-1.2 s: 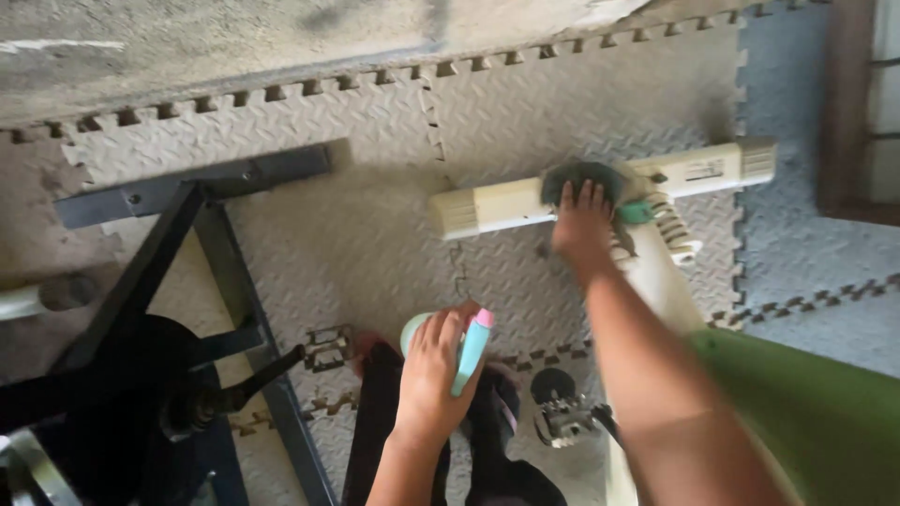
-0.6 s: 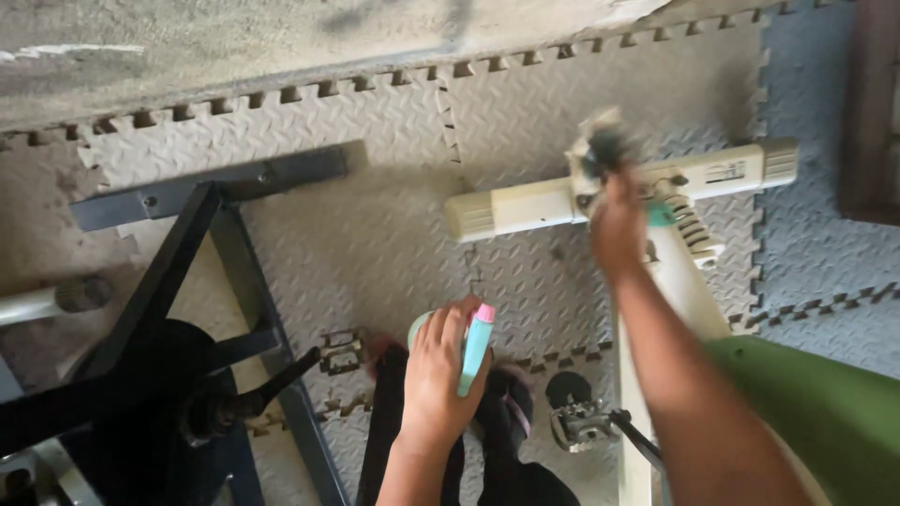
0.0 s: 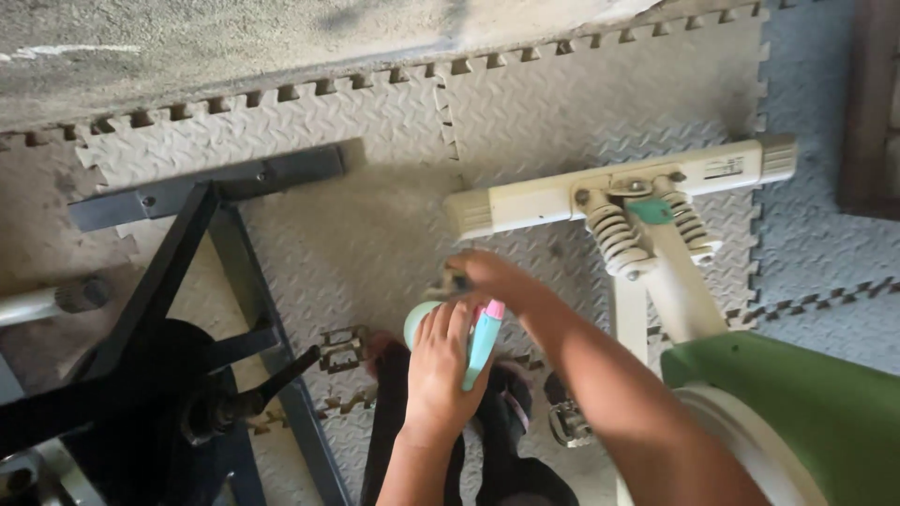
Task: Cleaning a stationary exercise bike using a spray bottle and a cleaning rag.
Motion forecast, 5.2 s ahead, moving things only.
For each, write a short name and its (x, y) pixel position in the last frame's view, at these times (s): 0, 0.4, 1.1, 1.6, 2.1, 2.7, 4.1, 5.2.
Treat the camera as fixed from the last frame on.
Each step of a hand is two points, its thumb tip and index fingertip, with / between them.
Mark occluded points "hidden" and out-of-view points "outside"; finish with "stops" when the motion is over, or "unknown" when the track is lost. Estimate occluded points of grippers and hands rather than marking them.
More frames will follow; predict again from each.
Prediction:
mint spray bottle with pink nozzle: (453, 336) (455, 357) outside outside hidden hidden hidden hidden
dark gray and beige cleaning rag: (453, 285) (594, 194) (579, 301) outside hidden hidden (731, 355) hidden
left hand: (483, 353)/(469, 303) (492, 365)/(488, 314) outside/(562, 446) outside unknown
right hand: (463, 270)/(449, 253) (588, 233)/(579, 206) (608, 299)/(588, 271) outside unknown

